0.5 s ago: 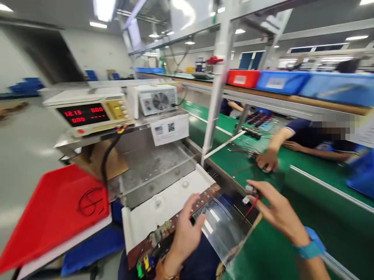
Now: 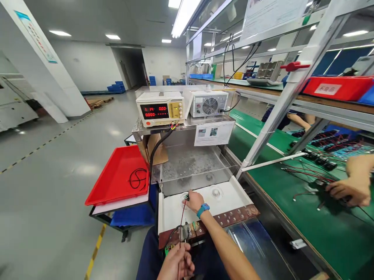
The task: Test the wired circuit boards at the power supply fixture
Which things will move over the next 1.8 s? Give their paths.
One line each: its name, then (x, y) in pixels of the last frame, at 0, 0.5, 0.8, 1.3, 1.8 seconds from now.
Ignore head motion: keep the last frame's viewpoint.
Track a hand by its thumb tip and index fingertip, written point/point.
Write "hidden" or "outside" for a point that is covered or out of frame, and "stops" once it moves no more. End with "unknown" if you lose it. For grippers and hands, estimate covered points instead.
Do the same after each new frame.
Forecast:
left hand: (184, 240)/(188, 247) (188, 230)/(194, 239) (189, 214)/(190, 215) (195, 212)/(193, 214) (198, 215)/(194, 217)

